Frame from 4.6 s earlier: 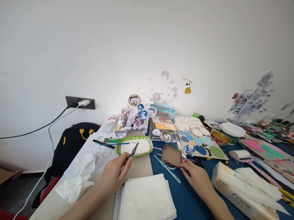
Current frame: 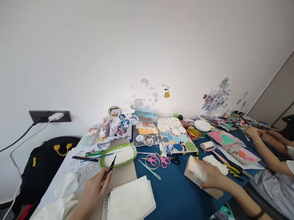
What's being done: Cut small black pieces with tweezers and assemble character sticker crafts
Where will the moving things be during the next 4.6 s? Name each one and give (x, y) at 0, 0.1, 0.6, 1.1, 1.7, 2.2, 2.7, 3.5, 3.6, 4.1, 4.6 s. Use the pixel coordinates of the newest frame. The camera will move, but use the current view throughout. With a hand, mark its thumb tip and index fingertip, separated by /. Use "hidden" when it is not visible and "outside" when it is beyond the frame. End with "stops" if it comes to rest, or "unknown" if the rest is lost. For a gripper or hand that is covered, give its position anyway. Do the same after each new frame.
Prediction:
black tweezers: (110, 168) (111, 167) (112, 167) (119, 173) (127, 172) (142, 168) (140, 169) (140, 171) (140, 171) (136, 171) (132, 174)
silver tweezers: hidden hidden hidden (116, 169) (112, 167) (108, 166) (113, 168) (110, 166) (110, 167) (108, 170) (109, 168)
Face tissue pack: (202, 175) (203, 176) (195, 174) (170, 170) stops
left hand: (112, 173)/(110, 174) (112, 173)/(110, 174) (112, 174)/(111, 175) (117, 177)/(119, 183) (112, 173)/(114, 180) (108, 169)/(110, 175) (112, 171)/(114, 177) (110, 169)/(116, 174) (111, 168)/(117, 175) (109, 167)/(117, 174) (110, 168)/(110, 183)
right hand: (204, 185)/(195, 159) (202, 182)/(194, 158) (182, 166)/(188, 158) (119, 182)/(114, 178) (126, 179)/(127, 185) (140, 172)/(142, 177) (138, 176)/(143, 179) (141, 168)/(137, 180) (141, 167)/(137, 180) (138, 170)/(133, 179) (134, 169)/(129, 181)

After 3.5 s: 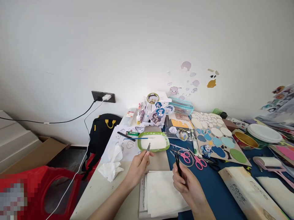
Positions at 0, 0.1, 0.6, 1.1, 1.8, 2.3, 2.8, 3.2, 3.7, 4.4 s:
black tweezers: (178, 164) (178, 164) (175, 164) (171, 165) (160, 158) (145, 145) (115, 139) (112, 138) (114, 136) (121, 136)
silver tweezers: (148, 149) (148, 150) (147, 153) (148, 151) (148, 154) (135, 146) (105, 145) (102, 147) (106, 146) (114, 145)
thin blue paintbrush: (140, 138) (140, 138) (140, 138) (140, 138) (140, 138) (140, 138) (140, 139) (145, 135) (151, 131) (170, 139)
left hand: (149, 152)/(153, 158) (150, 152)/(154, 159) (148, 150)/(154, 158) (149, 151)/(149, 165) (160, 167)/(151, 165) (148, 152)/(138, 154) (122, 143)/(117, 149) (117, 144)/(114, 150) (119, 144)/(117, 150) (125, 144)/(123, 149)
right hand: (180, 162)/(175, 172) (180, 162)/(176, 172) (177, 163)/(171, 170) (173, 160)/(167, 170) (160, 157)/(154, 156) (177, 151)/(174, 156) (148, 137)/(147, 139) (128, 143)/(130, 140) (148, 124)/(151, 130) (175, 136)/(175, 138)

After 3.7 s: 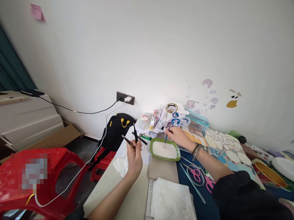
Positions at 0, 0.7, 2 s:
black tweezers: (136, 134) (141, 136) (142, 137)
thin blue paintbrush: (166, 137) (183, 150) (179, 155)
right hand: (165, 130)/(167, 137) (189, 147)/(188, 149) (177, 159)/(174, 163)

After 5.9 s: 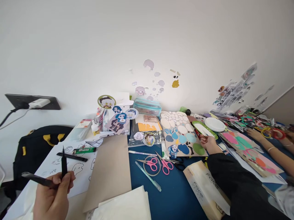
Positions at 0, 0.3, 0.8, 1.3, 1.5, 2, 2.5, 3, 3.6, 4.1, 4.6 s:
black tweezers: hidden (65, 165) (63, 165) (70, 164) (72, 163) (82, 166) (103, 173) (108, 173) (107, 174) outside outside
silver tweezers: hidden (41, 180) (38, 180) (49, 178) (53, 178) (67, 174) (91, 171) (98, 170) (82, 177) outside outside
Face tissue pack: (205, 189) (205, 189) (205, 189) (205, 189) (205, 189) (205, 189) (205, 189) (205, 189) (205, 189) (205, 189) (207, 197)
right hand: (203, 130)/(200, 130) (203, 130)/(199, 131) (200, 141)/(204, 144) (197, 174)/(209, 190) (179, 193)/(177, 196) (151, 197)/(148, 198) (150, 200)/(148, 200) (149, 199)/(148, 200) (150, 198)/(147, 196) outside (206, 191)/(209, 179)

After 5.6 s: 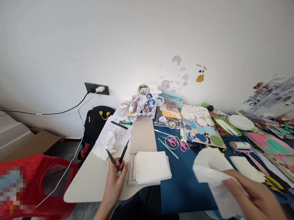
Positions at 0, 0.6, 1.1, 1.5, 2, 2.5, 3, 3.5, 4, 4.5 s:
black tweezers: (124, 153) (145, 153) (137, 149) (136, 149) (114, 145) (145, 149) (138, 158) (134, 157) (136, 144) (139, 140)
silver tweezers: (112, 158) (133, 163) (126, 158) (125, 159) (100, 159) (132, 157) (125, 165) (120, 165) (131, 148) (136, 145)
single white tissue sheet: (218, 180) (173, 207) (167, 179) (164, 183) (183, 182) (172, 197) (157, 203) (148, 186) (154, 169) (152, 166)
left hand: (128, 163)/(120, 167) (155, 187)/(145, 176) (145, 169)/(136, 169) (144, 170)/(133, 170) (126, 165)/(114, 168) (150, 175)/(143, 163) (138, 183)/(136, 175) (135, 180)/(128, 183) (141, 158)/(136, 161) (141, 153)/(138, 156)
right hand: (214, 187)/(214, 188) (175, 163)/(173, 171) (186, 199)/(172, 176) (177, 191)/(172, 184) (201, 184)/(181, 180) (191, 192)/(174, 192) (186, 201)/(175, 199) (161, 189)/(160, 189) (165, 157)/(164, 161) (162, 155)/(168, 151)

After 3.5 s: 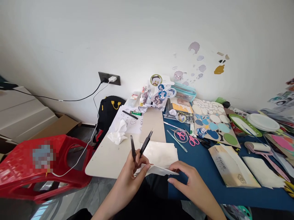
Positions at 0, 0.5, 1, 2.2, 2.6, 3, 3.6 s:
black tweezers: (146, 144) (147, 132) (149, 130) (137, 133) stops
silver tweezers: (133, 149) (142, 135) (146, 133) (131, 138) stops
single white tissue sheet: (158, 170) (163, 157) (161, 154) (160, 155) (159, 156) (159, 160) (160, 160)
left hand: (147, 164)/(140, 165) (151, 145)/(146, 148) (150, 141)/(148, 143) (143, 144)/(137, 148) stops
right hand: (170, 176)/(169, 175) (174, 148)/(173, 151) (171, 146)/(177, 142) (182, 151)/(181, 149) (180, 150)/(175, 150) (173, 154)/(172, 151) (170, 146)/(168, 152)

